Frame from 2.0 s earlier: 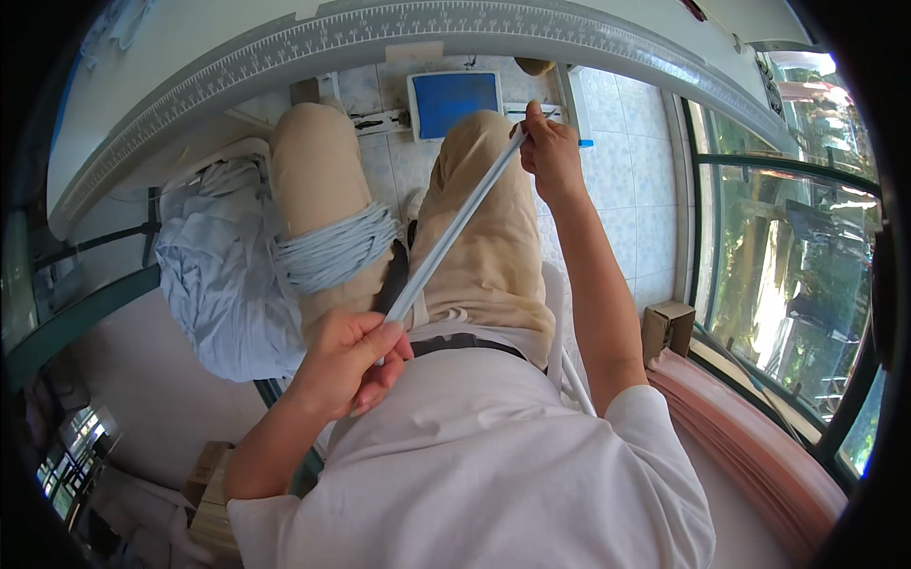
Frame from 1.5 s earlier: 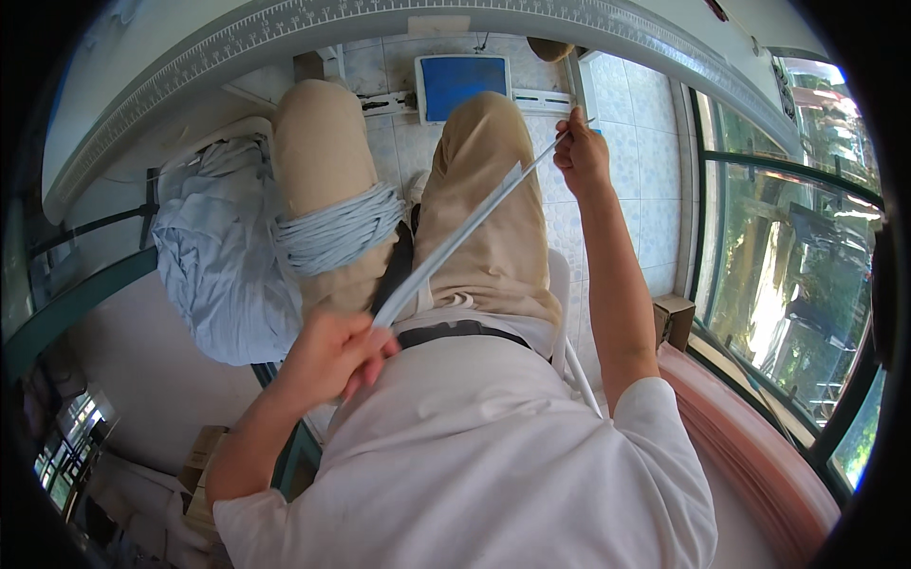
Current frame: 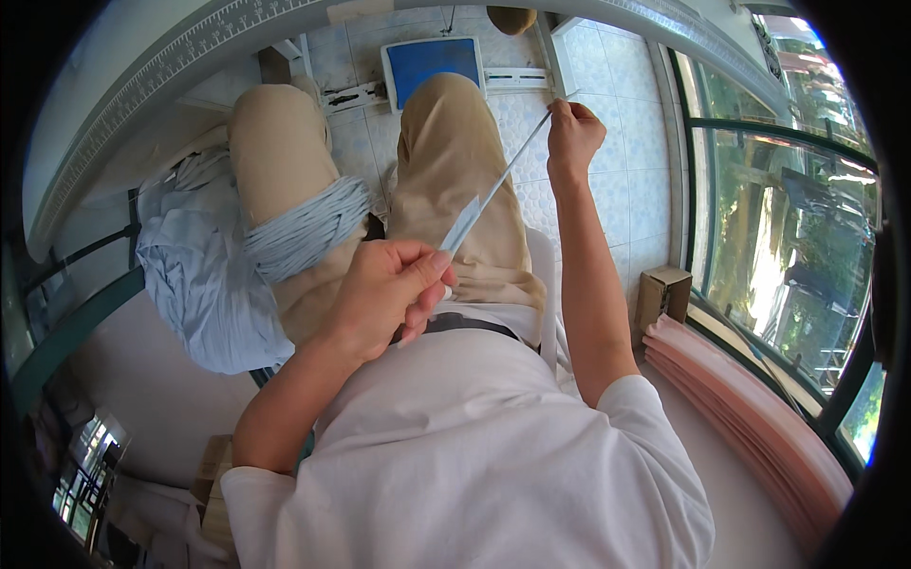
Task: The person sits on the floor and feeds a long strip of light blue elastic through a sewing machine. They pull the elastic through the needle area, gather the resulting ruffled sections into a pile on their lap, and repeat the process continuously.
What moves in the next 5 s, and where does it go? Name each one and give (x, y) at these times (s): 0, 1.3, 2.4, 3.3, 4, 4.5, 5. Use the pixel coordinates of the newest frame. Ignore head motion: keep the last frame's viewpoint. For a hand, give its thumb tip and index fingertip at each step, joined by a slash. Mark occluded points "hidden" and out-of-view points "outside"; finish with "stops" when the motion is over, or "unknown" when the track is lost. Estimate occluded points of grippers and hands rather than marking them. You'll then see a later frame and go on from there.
light blue fabric strap: (480, 208) (422, 221) (486, 161) (277, 236) hidden hidden hidden
left hand: (444, 251)/(448, 278) (397, 254)/(419, 281) (451, 201)/(463, 203) (174, 319)/(173, 313) unknown
right hand: (555, 101)/(546, 108) (456, 164)/(422, 203) (507, 116)/(483, 148) (443, 144)/(426, 154) outside outside (526, 235)/(511, 218)

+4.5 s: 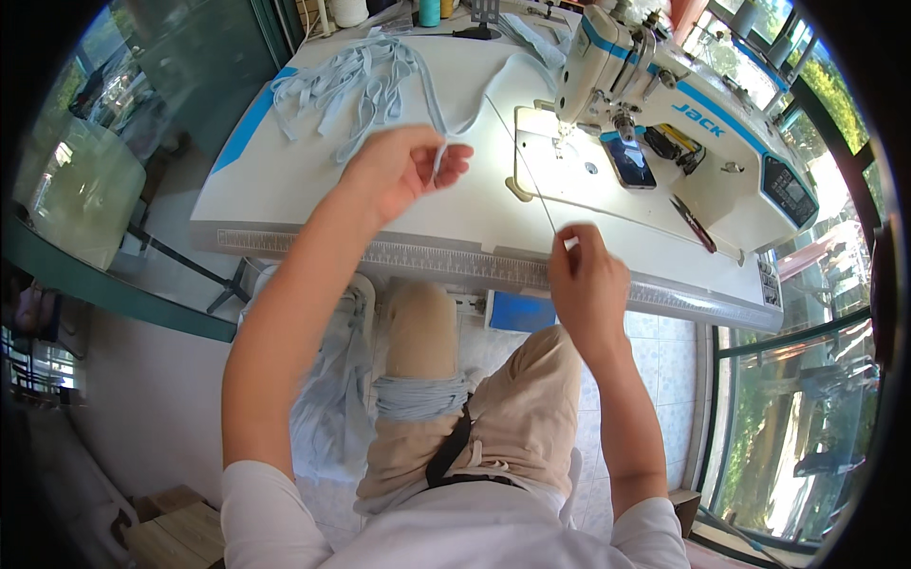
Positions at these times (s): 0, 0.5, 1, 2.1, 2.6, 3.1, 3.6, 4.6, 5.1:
light blue fabric strap: (485, 94) (470, 154) (479, 182) (454, 269) (482, 319) (471, 339) (469, 393) (449, 367) (446, 366)
thin metal loop turner rod: (522, 164) (535, 349) (527, 348) (456, 418) (474, 405) (472, 396) (469, 398) (442, 355) (437, 351)
left hand: (442, 139)/(444, 143) (502, 231)/(507, 222) (505, 266)/(498, 245) (465, 451)/(468, 446) (464, 402)/(473, 398) (471, 434)/(466, 439) (470, 401)/(464, 409) (429, 310)/(428, 314) (407, 305)/(413, 309)
right hand: (562, 249)/(566, 246) (573, 435)/(568, 424) (547, 425)/(547, 413) (490, 389)/(475, 384) (471, 439)/(462, 446) (474, 376)/(460, 381) (490, 386)/(483, 387) (482, 395)/(473, 386) (477, 438)/(482, 432)

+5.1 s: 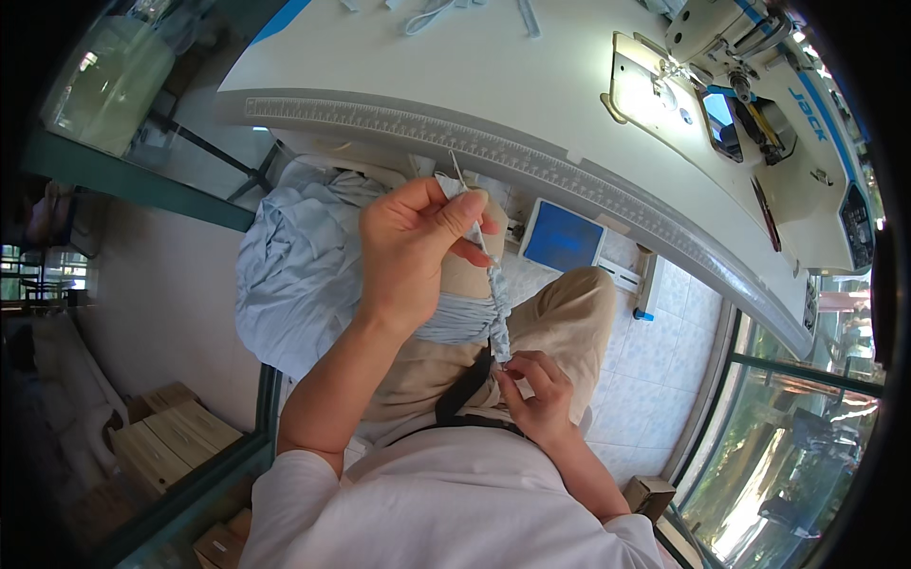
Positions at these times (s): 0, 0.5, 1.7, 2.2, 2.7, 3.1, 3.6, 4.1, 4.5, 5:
light blue fabric strap: (495, 284) (498, 302) (492, 301) (490, 303) (479, 302) (471, 304) (454, 314) (461, 318) (466, 313) (456, 305)
thin metal loop turner rod: (490, 265) (492, 283) (490, 285) (488, 286) (474, 286) (469, 300) (454, 314) (461, 318) (475, 318) (471, 316)
left hand: (477, 197)/(482, 205) (480, 205)/(487, 209) (452, 181)/(475, 161) (464, 195)/(474, 162) (435, 189)/(444, 163) (421, 212)/(432, 201) (385, 222)/(388, 219) (386, 213)/(406, 223) (395, 214)/(412, 222) (389, 223)/(414, 228)
right hand: (503, 374)/(512, 369) (525, 384)/(531, 401) (502, 400)/(508, 422) (503, 396)/(502, 421) (508, 397)/(511, 424) (532, 398)/(544, 430) (535, 402)/(550, 434) (528, 398)/(541, 428) (535, 395)/(545, 428) (536, 386)/(544, 422)

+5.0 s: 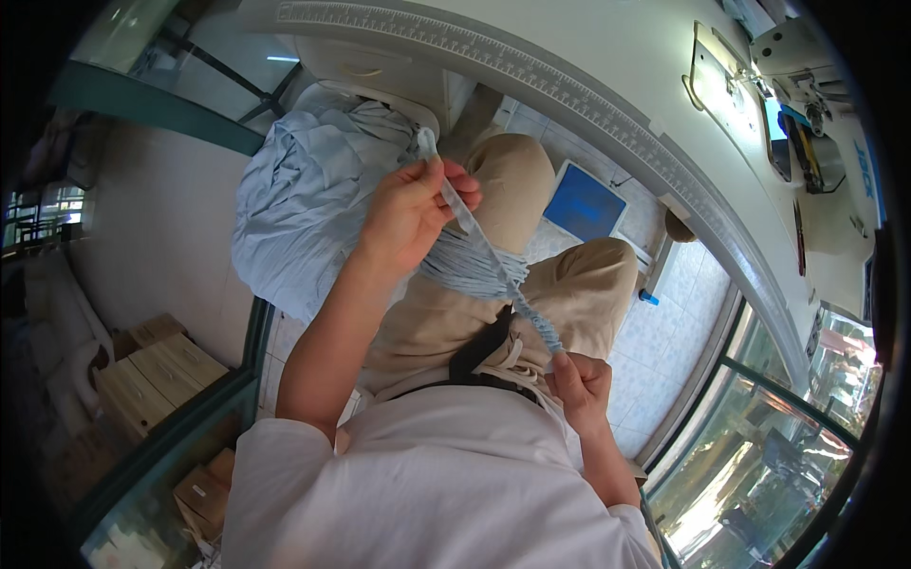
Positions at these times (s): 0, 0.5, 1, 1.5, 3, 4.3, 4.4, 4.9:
light blue fabric strap: (492, 256) (492, 249) (463, 272) (478, 256) (406, 178) (554, 280) (549, 258) (577, 298)
thin metal loop turner rod: (501, 270) (513, 277) (496, 312) (500, 286) (528, 315) (726, 102) (714, 97) hidden
left hand: (428, 156)/(454, 165) (397, 137)/(437, 150) (370, 129)/(370, 130) (391, 137)/(399, 139) (365, 118)/(374, 116) (549, 258)/(556, 287) (546, 260)/(563, 282) (573, 304)/(572, 337)
right hand: (561, 355)/(561, 394) (567, 365)/(569, 402) (566, 397)/(568, 430) (569, 363)/(573, 401) (603, 409)/(608, 441) (734, 143)/(741, 172) (724, 166)/(724, 172) (640, 236)/(610, 252)

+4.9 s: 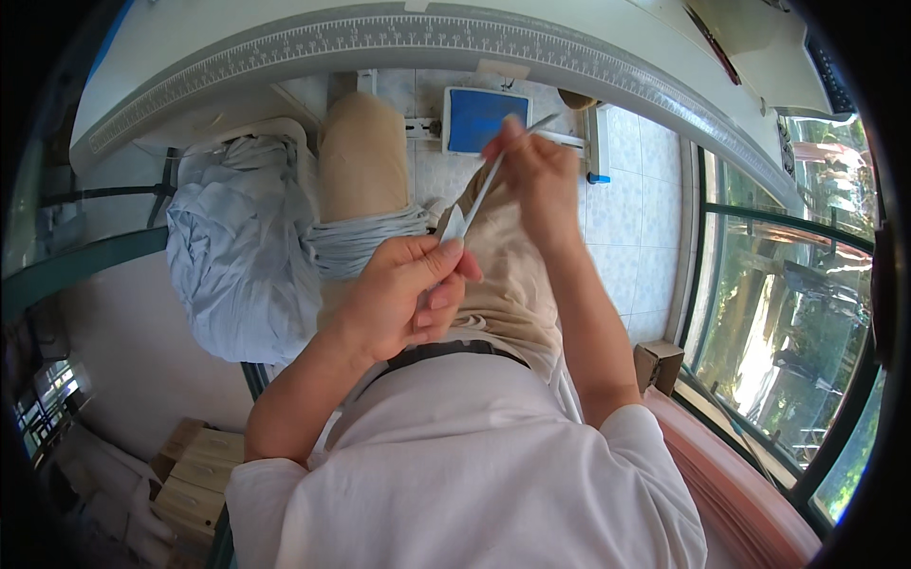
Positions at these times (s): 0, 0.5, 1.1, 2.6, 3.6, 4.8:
light blue fabric strap: (461, 228) (458, 210) (460, 273) (408, 221) (415, 195) (418, 213)
left hand: (452, 238)/(470, 274) (456, 218)/(479, 248) (437, 300)/(443, 339) (401, 207)/(436, 214) (375, 232)/(398, 233) (381, 265)/(385, 278)
right hand: (507, 126)/(486, 159) (485, 165)/(461, 201) (549, 112)/(530, 134) (436, 261)/(445, 265) (427, 167)/(414, 188) (407, 220)/(412, 232)

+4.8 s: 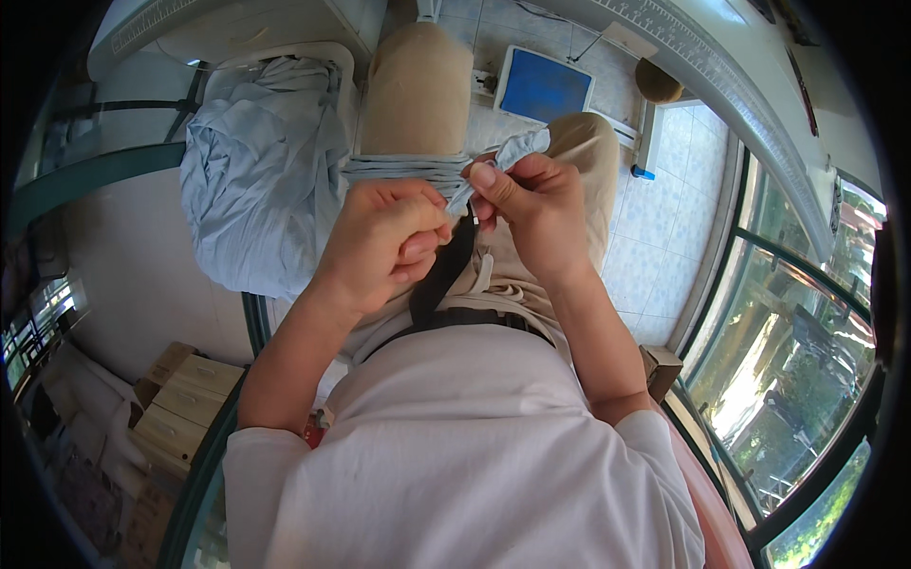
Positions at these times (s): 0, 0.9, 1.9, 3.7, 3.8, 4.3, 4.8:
light blue fabric strap: (491, 164) (493, 156) (451, 181) (433, 196) (418, 200) (435, 181) (478, 160)
left hand: (438, 212)/(441, 228) (462, 200)/(480, 230) (388, 270)/(409, 269) (396, 259)/(399, 297) (373, 257)/(397, 289) (424, 200)/(445, 226) (385, 226)/(380, 203)
right hand: (477, 168)/(476, 182) (519, 133)/(512, 155) (543, 71)/(525, 93) (521, 68)/(505, 90) (529, 76)/(506, 106) (452, 139)/(431, 173) (527, 113)/(497, 139)

